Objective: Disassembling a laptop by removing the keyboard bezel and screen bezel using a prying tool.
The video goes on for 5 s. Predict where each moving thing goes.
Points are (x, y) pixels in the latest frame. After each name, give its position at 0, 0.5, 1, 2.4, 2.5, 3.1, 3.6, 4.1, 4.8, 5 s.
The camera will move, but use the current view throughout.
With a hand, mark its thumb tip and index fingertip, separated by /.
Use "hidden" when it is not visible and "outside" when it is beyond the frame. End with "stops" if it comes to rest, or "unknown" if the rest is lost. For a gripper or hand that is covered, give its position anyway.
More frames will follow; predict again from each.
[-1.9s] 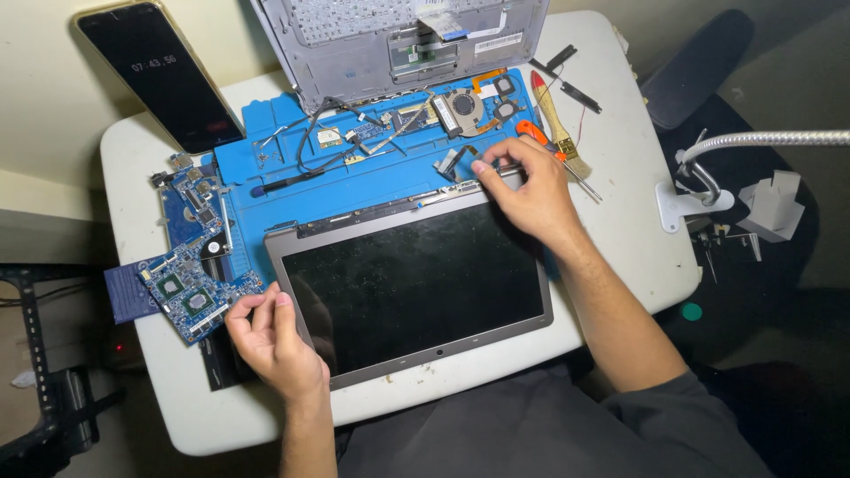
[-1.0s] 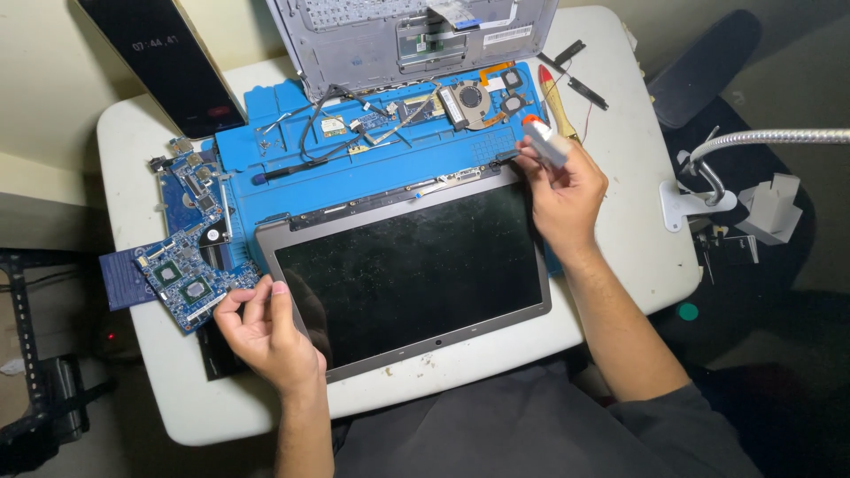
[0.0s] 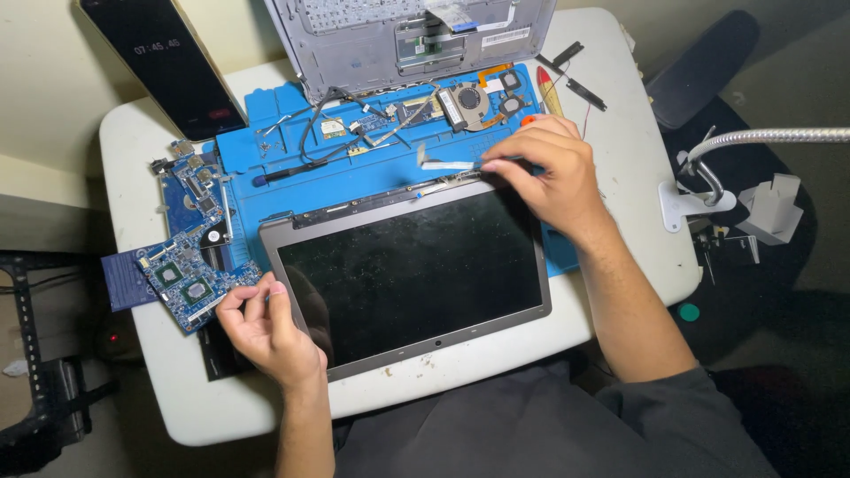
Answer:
laptop screen with gray bezel: (409, 276) (411, 278) (408, 271) (417, 263) (419, 261) stops
flat display ribbon cable: (458, 165) (447, 144) (439, 144) (438, 144) (441, 142) stops
left hand: (269, 288)/(249, 296) (273, 284)/(253, 292) (273, 284)/(252, 292) (347, 274)/(308, 251) (346, 273)/(307, 250) (346, 271)/(316, 252) (348, 272)/(319, 253) (350, 273)/(320, 254) (355, 276)/(333, 258) (355, 277)/(335, 260)
right hand: (481, 159)/(483, 158) (447, 197)/(457, 169) (449, 180)/(453, 170) (452, 183)/(453, 165) (465, 175)/(463, 160) (583, 206)/(588, 204) (571, 207)/(576, 208) (562, 188)/(567, 190) (596, 202)/(589, 235) (615, 213)/(628, 254)

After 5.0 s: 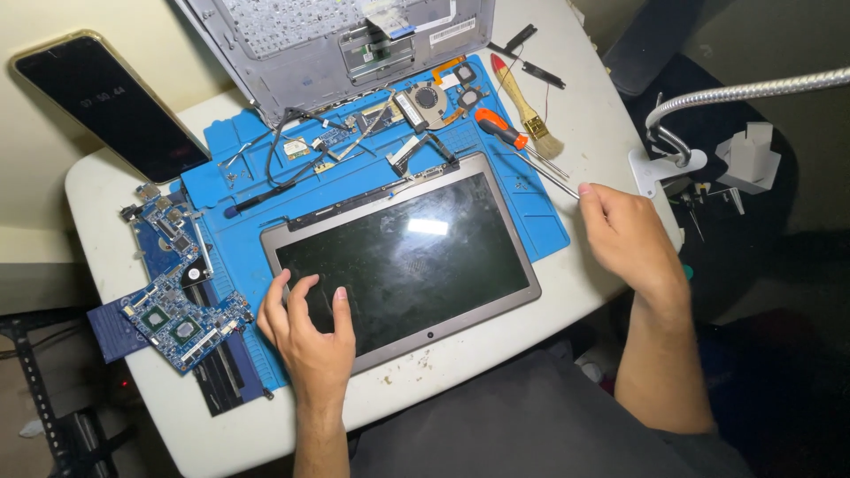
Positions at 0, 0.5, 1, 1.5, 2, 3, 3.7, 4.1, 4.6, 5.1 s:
laptop screen with gray bezel: (402, 263) (403, 262) (401, 269) (405, 265) (401, 242) (397, 239) stops
thin metal prying tool: (555, 182) (429, 322) (332, 293) (358, 296) (358, 295) (414, 276) (448, 253) (468, 262) (475, 265) (443, 260)
left hand: (340, 293)/(318, 280) (406, 324)/(413, 308) (316, 326)/(312, 302) (341, 298)/(338, 301) (345, 299)/(345, 295) (414, 275)/(400, 269) (451, 249)/(444, 241) (471, 259)/(460, 253) (477, 262)/(464, 251) (452, 263)/(439, 256)
right hand: (586, 191)/(605, 230) (441, 320)/(463, 323) (421, 296)/(434, 267) (449, 333)/(450, 315) (450, 305)/(455, 285) (471, 299)/(473, 277) (489, 291)/(495, 269) stops

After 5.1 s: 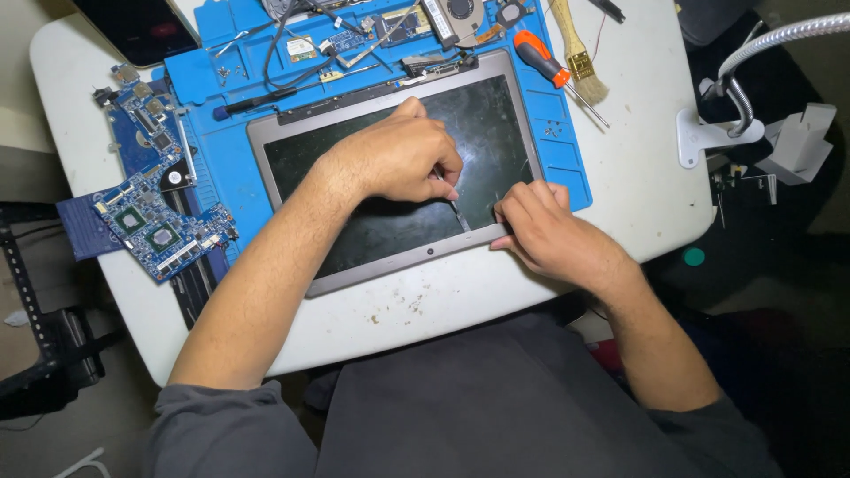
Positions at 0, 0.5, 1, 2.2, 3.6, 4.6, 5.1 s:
thin metal prying tool: (450, 199) (449, 202) (455, 212) (434, 232) (325, 259) (307, 235) (293, 335)
left hand: (459, 205)/(446, 196) (455, 204)/(445, 196) (459, 209)/(442, 195) (440, 231)/(427, 211) (327, 260)/(314, 251) (311, 229)/(268, 242) (287, 350)/(292, 335)
right hand: (492, 247)/(505, 221) (492, 246)/(505, 223) (491, 245)/(504, 224) (493, 241)/(499, 216) (371, 281)/(388, 253) (361, 276)/(388, 260) (372, 274)/(386, 261)

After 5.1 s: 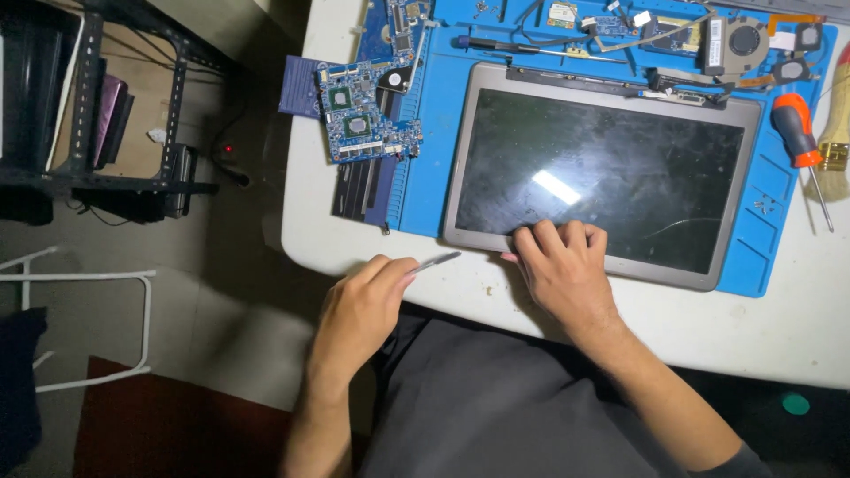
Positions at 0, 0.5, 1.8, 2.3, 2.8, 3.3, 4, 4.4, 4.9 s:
thin metal prying tool: (422, 267) (436, 261) (442, 192) (451, 169) (448, 150) (455, 116) (458, 120) (451, 137) (463, 138)
left hand: (413, 277)/(420, 266) (428, 272)/(432, 264) (428, 204)/(430, 196) (438, 181)/(439, 173) (421, 165)/(435, 155) (429, 136)/(444, 119) (439, 137)/(446, 126) (432, 155)/(439, 141) (435, 164)/(450, 145)
right hand: (512, 251)/(529, 246) (509, 250)/(531, 244) (504, 248)/(531, 241) (509, 256)/(536, 247) (508, 262)/(538, 249) (510, 263)/(538, 250) (521, 253)/(543, 229) (548, 121)/(559, 87) (557, 96)/(552, 85)

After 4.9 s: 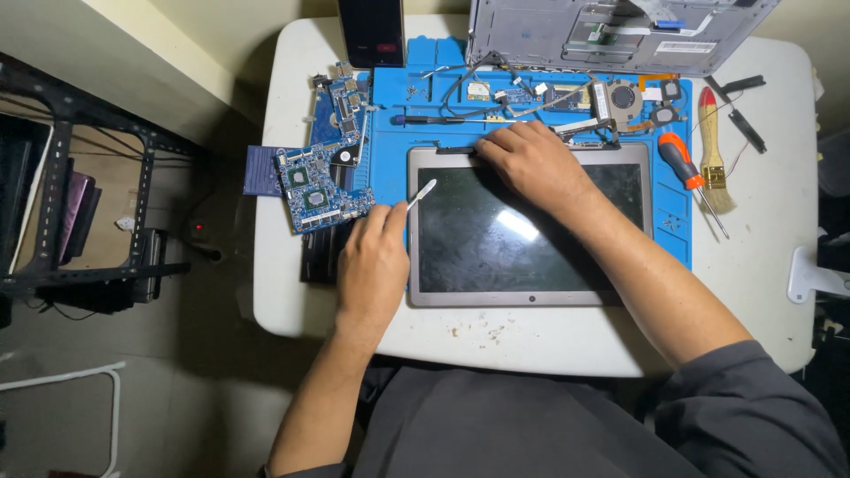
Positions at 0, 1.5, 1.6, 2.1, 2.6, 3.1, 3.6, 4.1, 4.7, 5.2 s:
thin metal prying tool: (413, 200) (435, 178) (441, 183) (455, 171) (478, 172) (521, 167) (536, 166) (595, 168) (636, 166) (628, 165)
left hand: (392, 225)/(402, 208) (413, 206)/(428, 186) (418, 210)/(434, 191) (439, 189)/(446, 186) (451, 192)/(468, 181) (491, 188)/(508, 171) (508, 186)/(521, 170) (564, 184)/(578, 177) (598, 171)/(607, 176) (594, 177)/(604, 174)
right hand: (489, 156)/(483, 147) (476, 168)/(477, 168) (478, 167)/(478, 166) (478, 167)/(478, 165) (536, 160)/(542, 157) (552, 162)/(552, 153) (553, 162)/(556, 156) (633, 179)/(655, 157) (640, 178)/(664, 153) (646, 179)/(661, 146)

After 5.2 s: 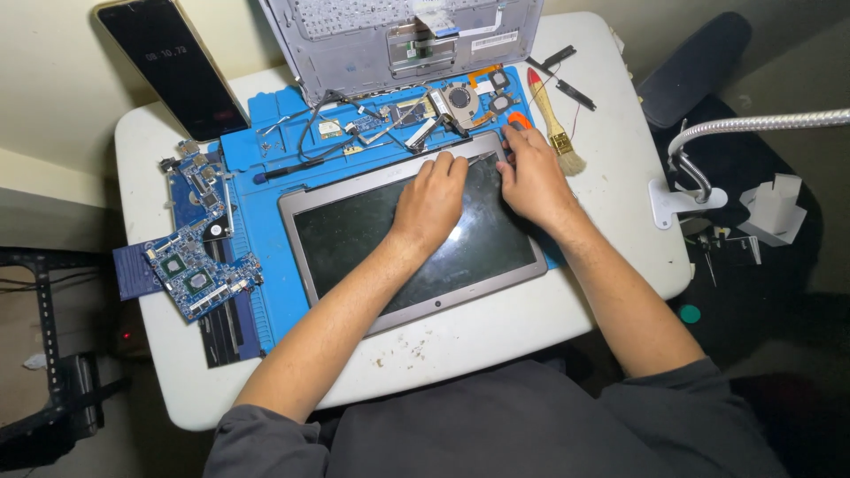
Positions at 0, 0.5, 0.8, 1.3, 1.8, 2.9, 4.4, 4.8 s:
thin metal prying tool: (475, 158) (479, 158) (482, 169) (487, 186) (503, 198) (513, 248) (503, 251) (508, 256)
left hand: (451, 177)/(458, 172) (459, 168)/(460, 164) (474, 152)/(478, 155) (475, 190)/(468, 188) (469, 203)/(484, 194) (498, 245)/(497, 251) (497, 251)/(494, 246) (506, 249)/(500, 251)
right hand: (503, 163)/(505, 131) (500, 158)/(499, 123) (500, 137)/(500, 123) (483, 167)/(497, 129) (480, 166)/(490, 134) (493, 200)/(510, 158) (509, 238)/(526, 182) (506, 243)/(523, 195)

